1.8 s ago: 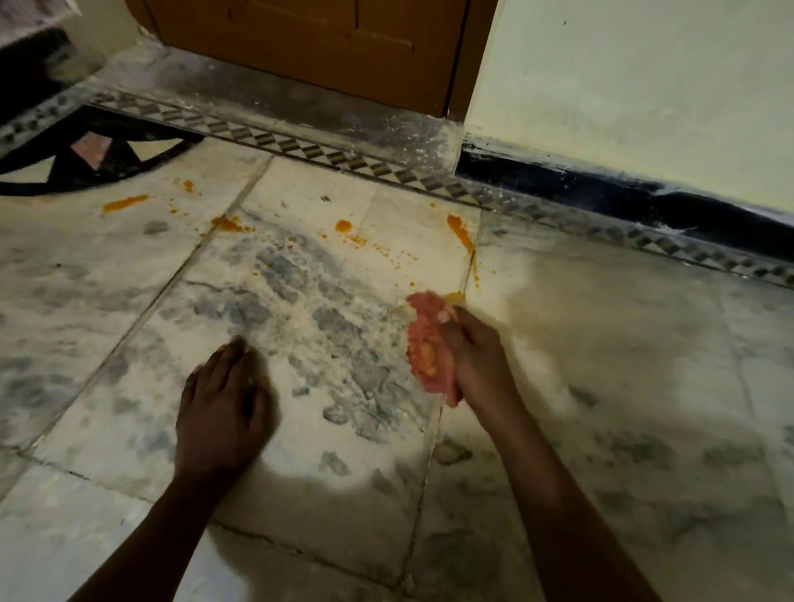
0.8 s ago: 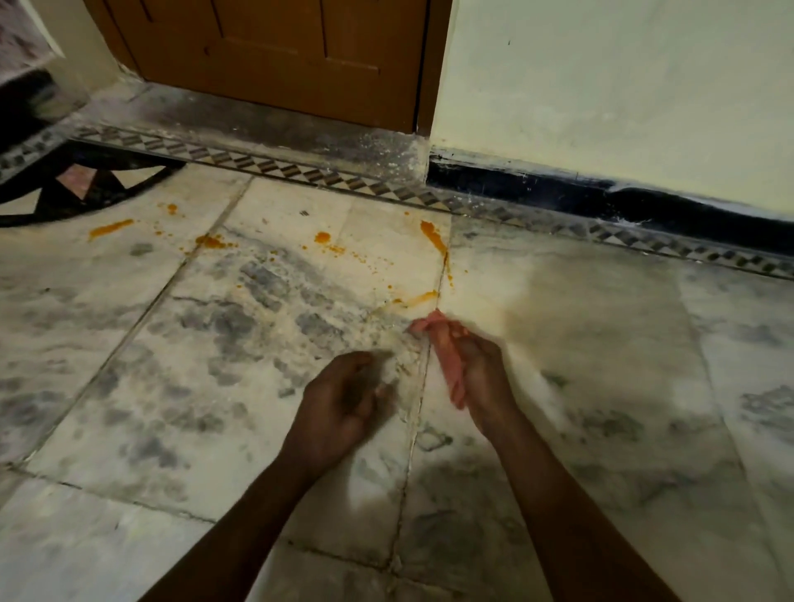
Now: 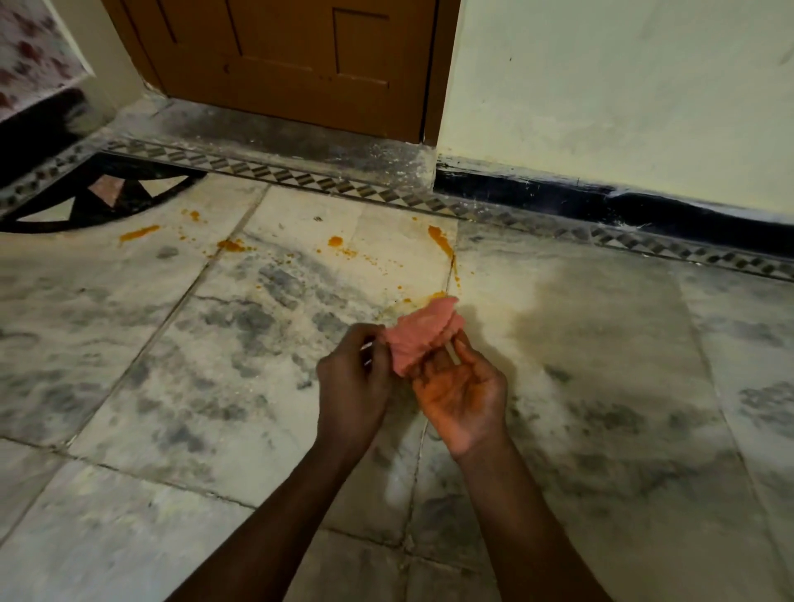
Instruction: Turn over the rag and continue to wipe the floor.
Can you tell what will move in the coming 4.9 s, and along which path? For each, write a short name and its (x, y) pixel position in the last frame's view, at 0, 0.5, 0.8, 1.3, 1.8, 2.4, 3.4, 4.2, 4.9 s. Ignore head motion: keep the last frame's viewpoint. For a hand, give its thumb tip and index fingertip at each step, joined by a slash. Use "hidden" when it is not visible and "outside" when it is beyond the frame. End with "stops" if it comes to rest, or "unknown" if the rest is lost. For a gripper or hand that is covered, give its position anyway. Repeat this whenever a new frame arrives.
pink rag: (422, 335) (413, 343) (411, 353) (432, 358) (442, 351) (412, 407) (460, 332) (459, 353) (441, 351)
left hand: (380, 337)/(387, 331) (382, 316)/(396, 321) (389, 317)/(400, 326) (425, 343)/(412, 317) (431, 334)/(436, 333) (413, 376)/(397, 371) (415, 347)/(406, 323) (427, 347)/(400, 329) (412, 335)/(398, 334)
right hand: (448, 345)/(432, 321) (411, 347)/(421, 320) (407, 360)/(430, 315) (446, 295)/(430, 298) (499, 254)/(460, 304) (413, 408)/(410, 381) (460, 323)/(464, 307) (466, 326)/(482, 293) (448, 363)/(457, 297)

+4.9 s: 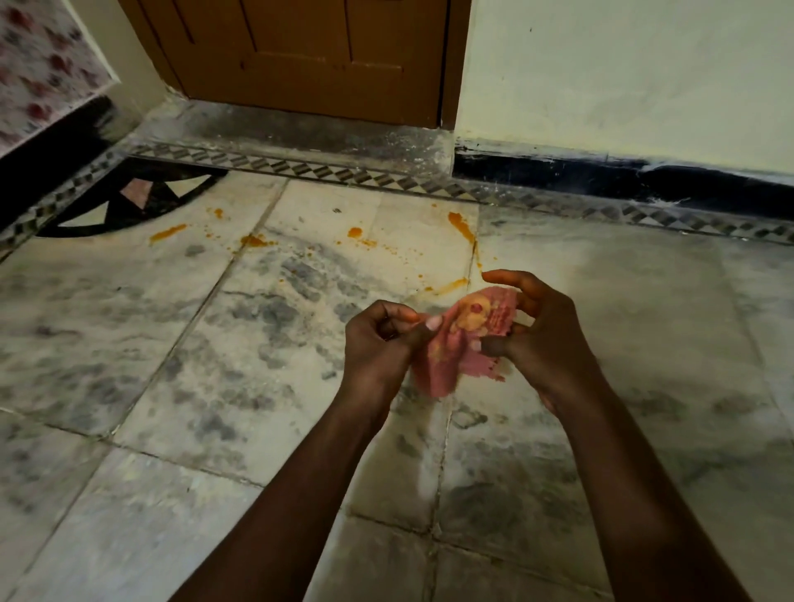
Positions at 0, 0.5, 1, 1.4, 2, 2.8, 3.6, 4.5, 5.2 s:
pink rag: (464, 338) (449, 345) (446, 336) (469, 311) (467, 282) (450, 292) (449, 271) (426, 259) (429, 212)
left hand: (433, 323)/(419, 322) (417, 330)/(412, 308) (422, 311)/(428, 300) (440, 292)/(437, 288) (318, 331)/(302, 309) (308, 325)/(288, 305) stops
right hand: (472, 350)/(479, 282) (467, 348)/(474, 278) (463, 337)/(477, 311) (491, 298)/(496, 279) (439, 290)/(460, 267) (424, 312)/(442, 280) (427, 293)/(442, 261) (399, 285)/(411, 256) (398, 223)/(420, 204)

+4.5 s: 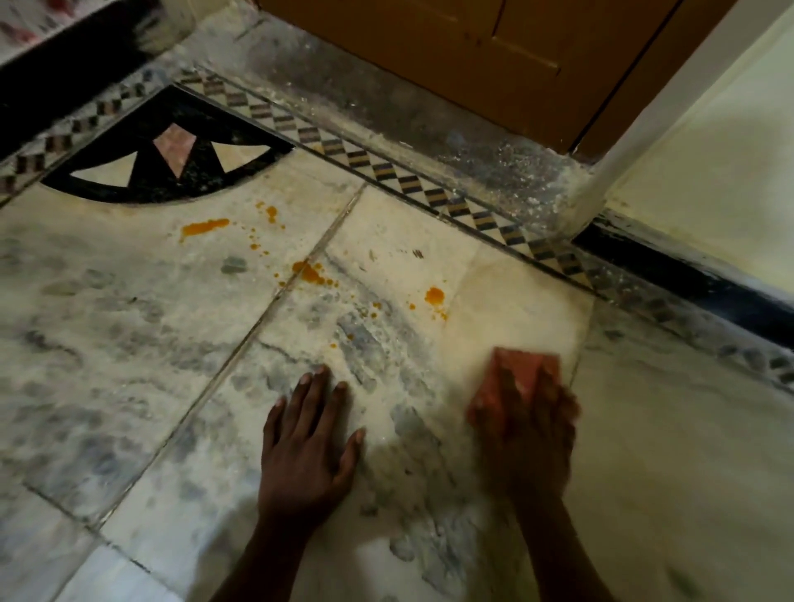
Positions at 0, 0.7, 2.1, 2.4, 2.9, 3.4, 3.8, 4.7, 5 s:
pink rag: (521, 385) (532, 293) (469, 268) (497, 375) (494, 368) (470, 344) (421, 337) (419, 294) (353, 270)
left hand: (355, 432)/(337, 385) (354, 432)/(338, 383) (354, 430)/(336, 383) (354, 431)/(335, 382) (354, 432)/(335, 384) (260, 377)/(241, 332) (248, 365)/(228, 327) (245, 359)/(212, 318) (245, 359)/(214, 320)
right hand: (478, 410)/(501, 366) (487, 293)/(522, 275) (423, 277)/(457, 249) (455, 398)/(492, 362) (452, 371)/(492, 346) (421, 347)/(460, 318) (381, 354)/(415, 319) (389, 324)/(415, 282) (325, 296)/(343, 257)

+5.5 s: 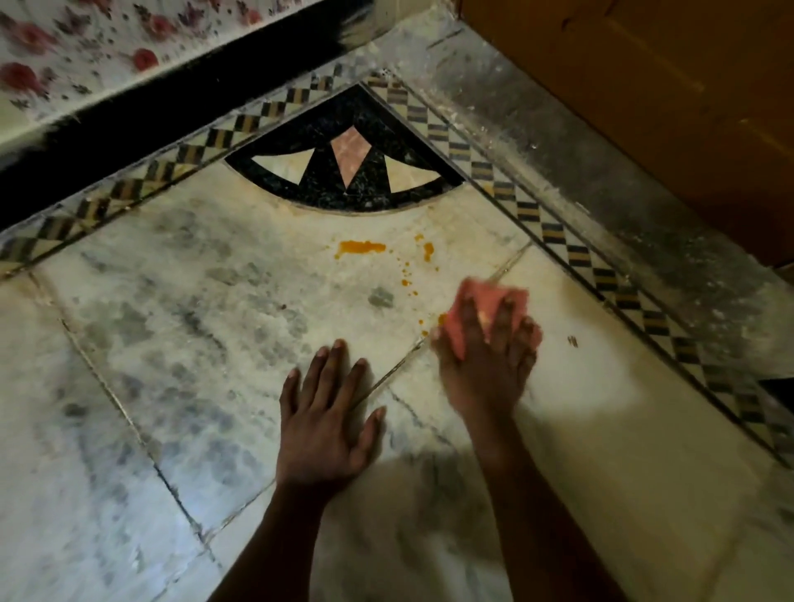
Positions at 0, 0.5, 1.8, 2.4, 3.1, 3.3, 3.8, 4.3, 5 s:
pink rag: (488, 318) (458, 312) (419, 293) (446, 343) (451, 248) (408, 289) (415, 251) (427, 239) (311, 181)
left hand: (375, 408)/(357, 359) (376, 415)/(359, 362) (376, 412)/(357, 360) (328, 383)/(310, 337) (284, 312)/(258, 276) stops
right hand: (437, 336)/(474, 297) (429, 324)/(422, 300) (389, 307)/(413, 263) (415, 356)/(433, 321) (414, 240)/(447, 214) (377, 308)/(388, 271) (385, 261)/(401, 228) (394, 247)/(419, 215) (278, 193)/(287, 158)

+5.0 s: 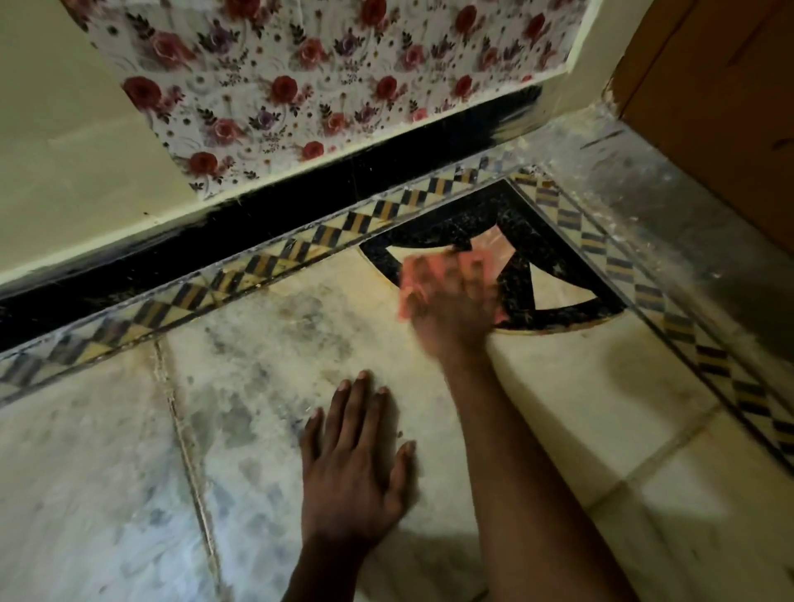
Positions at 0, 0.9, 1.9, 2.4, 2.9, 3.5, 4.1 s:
pink rag: (447, 283) (441, 304) (403, 285) (390, 282) (420, 317) (472, 326) (410, 284)
right hand: (410, 292)/(424, 254) (412, 315)/(404, 279) (364, 299)/(363, 266) (359, 297)/(357, 260) (395, 331)/(386, 296) (440, 323)/(446, 290) (374, 297)/(374, 262)

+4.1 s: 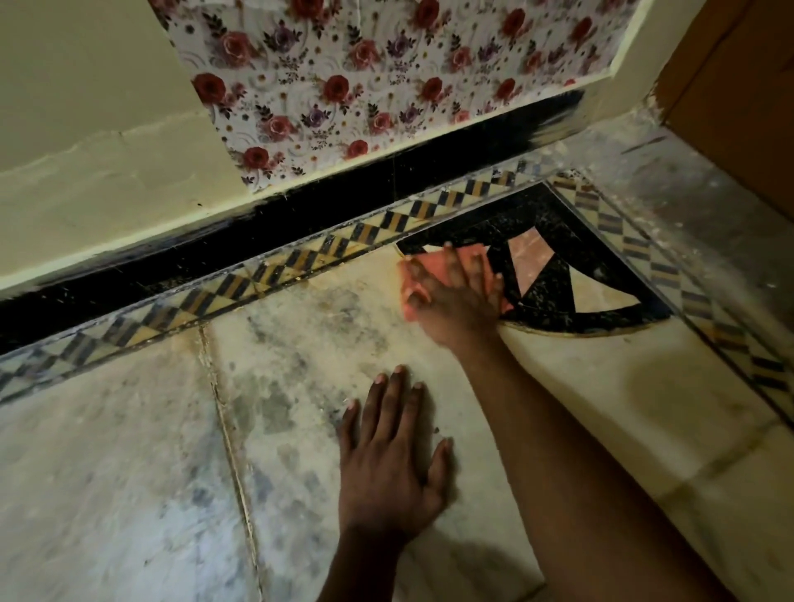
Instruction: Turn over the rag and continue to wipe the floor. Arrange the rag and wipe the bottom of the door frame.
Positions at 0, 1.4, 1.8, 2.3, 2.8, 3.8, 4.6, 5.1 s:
pink rag: (449, 281) (523, 313) (577, 357) (523, 437) hidden hidden hidden hidden
left hand: (441, 441)/(413, 385) (445, 442)/(416, 385) (444, 442)/(415, 385) (445, 458)/(419, 407) unknown
right hand: (412, 293)/(413, 258) (489, 305)/(502, 276) (541, 344)/(554, 310) (540, 446)/(513, 414) unknown

